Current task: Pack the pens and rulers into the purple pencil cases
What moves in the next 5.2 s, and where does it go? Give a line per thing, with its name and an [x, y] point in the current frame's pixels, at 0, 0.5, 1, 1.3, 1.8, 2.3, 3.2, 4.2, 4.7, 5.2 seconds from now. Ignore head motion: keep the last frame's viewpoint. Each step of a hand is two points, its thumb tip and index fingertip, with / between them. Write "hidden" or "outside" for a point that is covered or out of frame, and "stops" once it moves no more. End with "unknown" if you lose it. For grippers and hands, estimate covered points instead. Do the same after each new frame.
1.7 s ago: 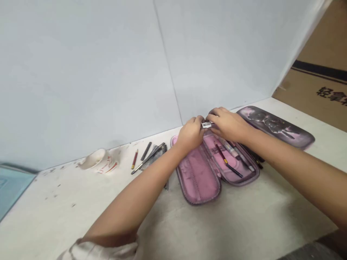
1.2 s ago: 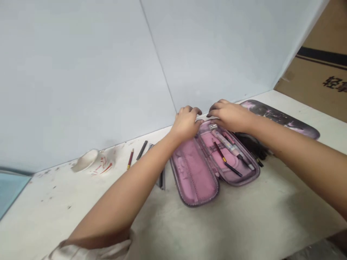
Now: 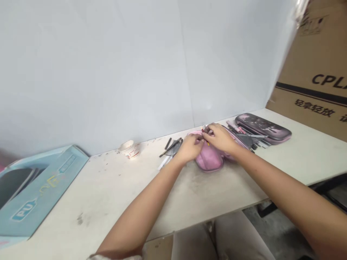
short red pencil: [207, 139] [228, 146] [230, 149] stops
short black pen: [168, 143] [168, 143] [168, 143] [168, 143] [174, 146] [179, 147] hidden hidden hidden hidden
long black pencil: [183, 155] [183, 155] [183, 155] [183, 155] [183, 155] [183, 155] [183, 155] [187, 151] [199, 138] [186, 152]
left hand: [204, 141]/[207, 141] [226, 149]/[222, 145] [170, 151]/[168, 148] [166, 147]/[162, 148] [165, 143]/[165, 143] [178, 153]/[174, 154] [217, 149]/[215, 147] [176, 159]/[181, 155] [180, 150]/[182, 149] [190, 160]/[190, 151]
right hand: [204, 133]/[204, 134] [226, 139]/[228, 138] [188, 147]/[191, 146] [174, 148]/[178, 147] [176, 141]/[180, 142] [183, 145]/[182, 143] [217, 140]/[218, 139] [189, 152]/[192, 151] [206, 143]/[205, 141] [200, 154]/[197, 153]

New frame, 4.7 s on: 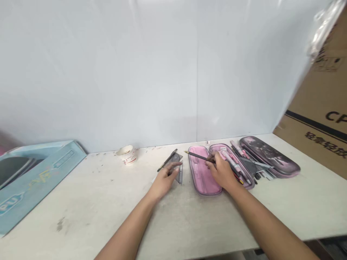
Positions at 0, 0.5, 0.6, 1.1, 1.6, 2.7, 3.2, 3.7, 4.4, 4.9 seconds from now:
long black pencil: [201, 157] [186, 169] [188, 169] [189, 174] [193, 168] [227, 173] [227, 173] hidden hidden hidden
long black pen: [167, 160] [167, 160] [167, 160] [167, 160] [167, 160] [167, 160] [187, 154] [234, 160] [228, 164] [231, 173]
left hand: [179, 167]/[182, 165] [188, 180]/[190, 168] [188, 180]/[188, 166] [166, 165]/[176, 158] [179, 172]/[182, 170] [162, 167]/[159, 166] [183, 173]/[187, 174] [224, 180]/[223, 174] [201, 167]/[199, 158] [158, 175]/[157, 167]
right hand: [207, 163]/[207, 161] [200, 174]/[197, 172] [202, 172]/[198, 169] [203, 172]/[199, 170] [206, 167]/[203, 167] [197, 166]/[198, 165] [188, 160]/[189, 162] [235, 168]/[238, 170] [232, 170]/[233, 169] [184, 167]/[187, 167]

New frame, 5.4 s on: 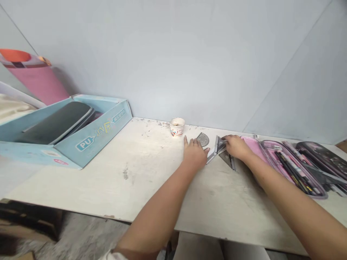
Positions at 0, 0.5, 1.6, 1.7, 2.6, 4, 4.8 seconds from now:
gray set square: [220, 144] [220, 146] [259, 148] [256, 149] [255, 154] stops
clear straight ruler: [212, 156] [212, 156] [212, 156] [212, 156] [217, 148] [253, 156] [253, 156]
left hand: [209, 149]/[201, 142] [222, 162]/[217, 151] [264, 160]/[252, 160] [262, 160]/[250, 159] [214, 155]/[201, 149] [248, 156]/[248, 150] [203, 150]/[198, 141]
right hand: [226, 143]/[222, 140] [211, 145]/[223, 139] [264, 149]/[261, 142] [261, 151]/[257, 144] [228, 151]/[224, 150] [260, 158]/[255, 156] [210, 129]/[206, 132]

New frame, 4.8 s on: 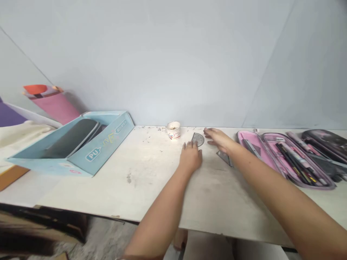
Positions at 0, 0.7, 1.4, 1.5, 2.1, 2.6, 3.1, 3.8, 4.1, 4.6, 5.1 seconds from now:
purple pencil case: [279, 159] [279, 159] [279, 159] [279, 159] [279, 159] [279, 159] [272, 152] [264, 153] [264, 150] [244, 145] [241, 147]
gray protractor: [198, 139] [198, 139] [254, 145] [253, 147] [251, 147] [251, 147] [251, 147] hidden hidden hidden hidden
narrow clear set square: [225, 157] [225, 157] [225, 157] [225, 157] [226, 154] [235, 156] [260, 154] hidden hidden hidden hidden
left hand: [200, 150]/[196, 141] [204, 152]/[202, 143] [252, 166]/[256, 155] [241, 156]/[243, 149] [221, 159]/[219, 150] [227, 154]/[230, 145] [240, 158]/[248, 152] [279, 177]/[274, 148] [280, 152]/[260, 140] [255, 133]/[238, 133] [269, 139]/[243, 137]

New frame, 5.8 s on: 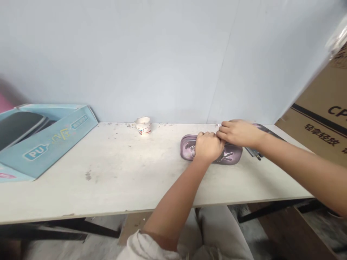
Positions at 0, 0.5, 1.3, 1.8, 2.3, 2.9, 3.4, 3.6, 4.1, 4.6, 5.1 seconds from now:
purple pencil case: [211, 149] [202, 150] [249, 139] [265, 134] [231, 140] [117, 170] [124, 148] [127, 145] [121, 142] [114, 139] [114, 139]
purple pencil case: [268, 132] [268, 132] [268, 132] [268, 132] [268, 132] [268, 132] [268, 132] [268, 132] [268, 132] [266, 136] [256, 135]
pile of pens and rulers: [254, 152] [254, 152] [254, 152] [254, 152] [254, 152] [254, 152] [254, 152] [254, 152] [254, 152] [253, 142] [244, 139]
left hand: [222, 138]/[216, 143] [186, 137]/[189, 138] [258, 100]/[246, 112] [259, 100]/[261, 105] [230, 148]/[216, 137] [97, 169]/[101, 162] [118, 145]/[121, 143] [120, 143]/[122, 142] unknown
right hand: [221, 137]/[219, 139] [216, 139]/[213, 137] [263, 115]/[253, 106] [305, 113]/[285, 100] [244, 149]/[243, 135] [120, 180]/[128, 162] [119, 155]/[131, 148] [119, 152]/[133, 143] [173, 155]/[171, 148] [277, 129]/[276, 126] [271, 131]/[266, 130]

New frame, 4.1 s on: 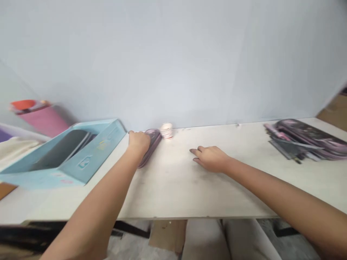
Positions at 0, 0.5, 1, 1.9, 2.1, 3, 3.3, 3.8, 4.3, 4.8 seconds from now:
purple pencil case: [314, 138] [302, 131] [288, 132] [228, 136] [227, 136] [209, 129] [209, 130] [211, 131] [240, 122] [221, 125]
pile of pens and rulers: [290, 147] [290, 139] [276, 135] [215, 140] [215, 140] [226, 147] stops
right hand: [196, 159]/[192, 151] [324, 121]/[321, 117] [314, 124]/[306, 123] [224, 141]/[238, 132] [226, 141]/[238, 131] [248, 136]/[246, 132] [240, 137]/[241, 138] [252, 135]/[249, 137] [246, 135]/[243, 134] [264, 128]/[263, 130]

